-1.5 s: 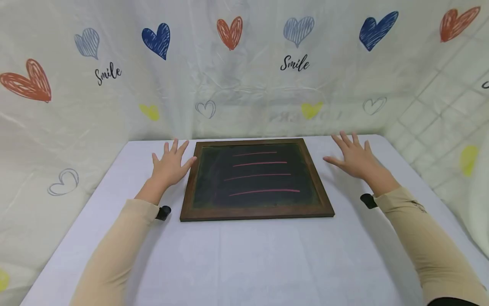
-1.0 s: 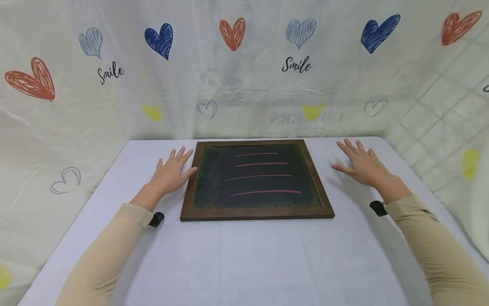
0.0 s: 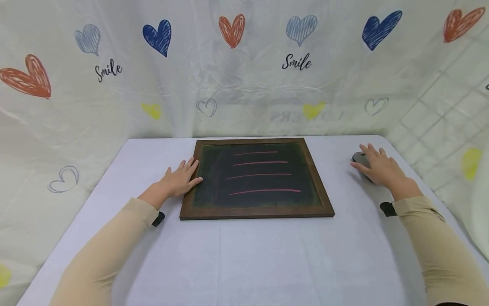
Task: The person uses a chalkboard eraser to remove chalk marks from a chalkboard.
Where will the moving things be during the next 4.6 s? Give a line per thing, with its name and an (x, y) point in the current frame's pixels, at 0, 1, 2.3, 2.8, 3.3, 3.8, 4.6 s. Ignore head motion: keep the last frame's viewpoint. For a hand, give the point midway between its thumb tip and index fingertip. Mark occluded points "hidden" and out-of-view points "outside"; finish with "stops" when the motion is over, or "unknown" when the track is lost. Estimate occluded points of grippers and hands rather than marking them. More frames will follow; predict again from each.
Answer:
small gray chalkboard eraser: (361, 160) (361, 161) (342, 153) (324, 158) (309, 168) (304, 185) (294, 187)
right hand: (363, 153) (365, 156) (347, 151) (328, 158) (314, 170) (308, 189) (297, 191)

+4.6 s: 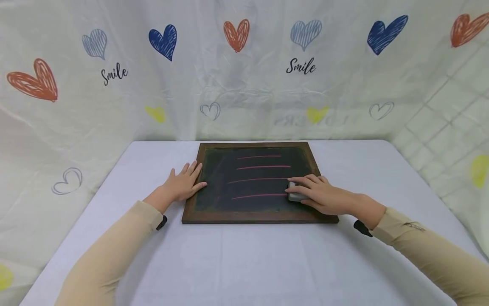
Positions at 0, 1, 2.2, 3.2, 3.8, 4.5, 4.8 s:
small gray chalkboard eraser: (298, 191) (251, 194) (281, 192) (257, 193) (225, 198) (286, 192) (280, 190)
right hand: (301, 196) (253, 200) (285, 197) (259, 199) (228, 204) (289, 196) (283, 195)

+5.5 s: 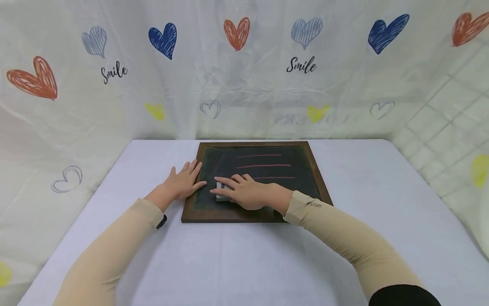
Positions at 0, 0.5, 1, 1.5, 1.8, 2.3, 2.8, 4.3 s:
small gray chalkboard eraser: (225, 191) (280, 187) (292, 184) (256, 196) (275, 189) (300, 176) (282, 175) (288, 177)
right hand: (228, 197) (283, 192) (296, 190) (261, 203) (279, 194) (304, 179) (285, 179) (290, 179)

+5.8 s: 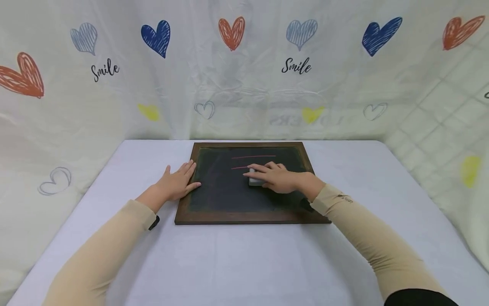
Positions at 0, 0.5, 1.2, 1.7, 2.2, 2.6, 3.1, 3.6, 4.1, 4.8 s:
small gray chalkboard eraser: (258, 177) (272, 174) (227, 194) (281, 170) (257, 186) (266, 181) (281, 174) (250, 195) (287, 174) (296, 165)
right hand: (260, 181) (274, 177) (230, 199) (281, 174) (261, 191) (270, 186) (282, 179) (255, 201) (291, 179) (300, 167)

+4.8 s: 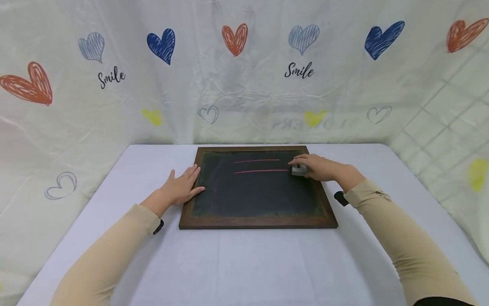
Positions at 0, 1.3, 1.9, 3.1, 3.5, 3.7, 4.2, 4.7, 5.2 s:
small gray chalkboard eraser: (300, 169) (247, 169) (283, 164) (270, 163) (258, 163) (224, 172) (234, 168) (270, 161) (229, 173)
right hand: (304, 171) (253, 172) (287, 165) (272, 163) (260, 164) (227, 174) (238, 169) (272, 161) (233, 173)

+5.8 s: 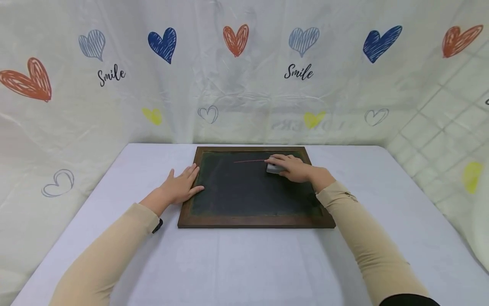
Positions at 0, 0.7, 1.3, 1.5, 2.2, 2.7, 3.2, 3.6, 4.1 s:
small gray chalkboard eraser: (275, 166) (248, 167) (242, 168) (259, 166) (258, 165) (259, 164) (283, 162) (290, 159) (282, 157)
right hand: (279, 167) (252, 168) (246, 170) (263, 167) (261, 167) (263, 167) (286, 164) (293, 160) (287, 156)

